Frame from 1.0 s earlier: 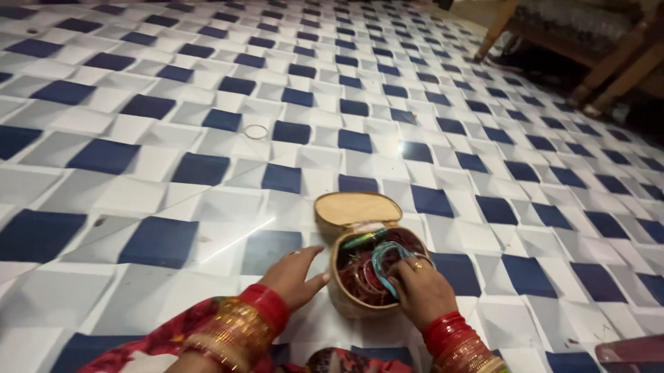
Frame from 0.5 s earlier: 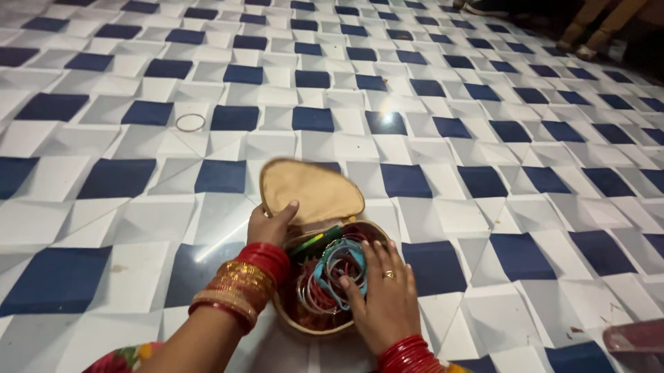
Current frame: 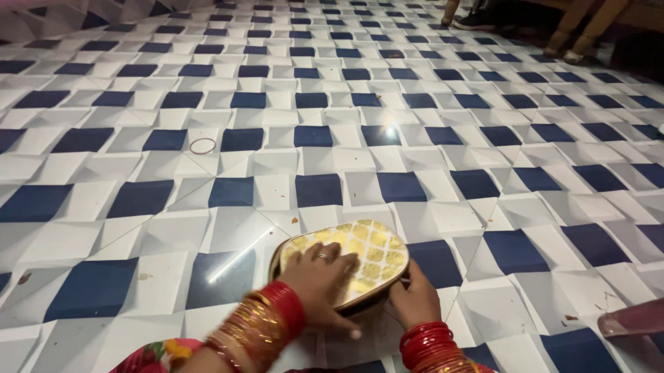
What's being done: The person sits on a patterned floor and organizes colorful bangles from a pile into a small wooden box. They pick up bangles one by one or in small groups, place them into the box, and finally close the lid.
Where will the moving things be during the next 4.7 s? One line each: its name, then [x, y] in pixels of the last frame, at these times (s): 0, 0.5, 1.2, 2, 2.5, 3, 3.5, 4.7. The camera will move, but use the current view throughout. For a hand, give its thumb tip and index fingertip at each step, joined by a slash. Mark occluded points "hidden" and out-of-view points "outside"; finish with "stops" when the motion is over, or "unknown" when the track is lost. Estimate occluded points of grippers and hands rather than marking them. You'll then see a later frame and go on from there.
gold patterned bangle box: [342, 267] [323, 276] [327, 273] [326, 279] [329, 280] [331, 287] [343, 292] [344, 277]
left hand: [348, 335]/[352, 259] [347, 335]/[355, 287] [357, 323]/[354, 260] [349, 337]/[353, 265] [378, 268]/[385, 252] [342, 230]/[343, 232] [380, 265]/[376, 256] [302, 232]/[288, 239]
right hand: [394, 274]/[397, 259] [389, 254]/[383, 251] [363, 237]/[345, 230] [391, 246]/[382, 243] [406, 277]/[404, 273] [393, 270]/[391, 267] [399, 265]/[397, 262] [403, 274]/[404, 275]

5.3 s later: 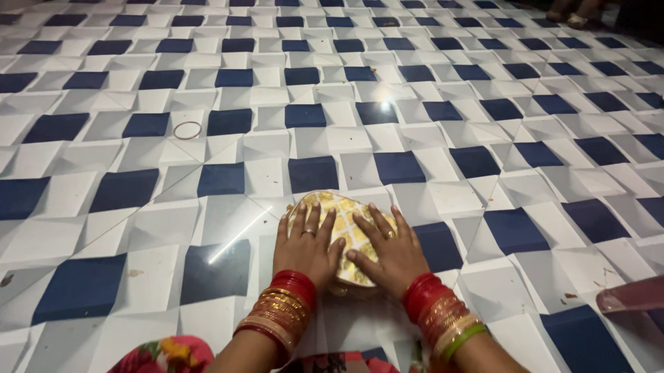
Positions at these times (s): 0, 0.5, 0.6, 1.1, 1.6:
gold patterned bangle box: [342, 242] [330, 204] [333, 209] [336, 217] [332, 234]
left hand: [341, 238]/[331, 207] [336, 207]/[324, 180] [334, 217]/[323, 188] [302, 247]/[294, 198] [330, 276]/[320, 215]
right hand: [344, 255]/[354, 212] [338, 213]/[350, 177] [342, 218]/[354, 183] [377, 252]/[393, 192] [380, 281]/[389, 209]

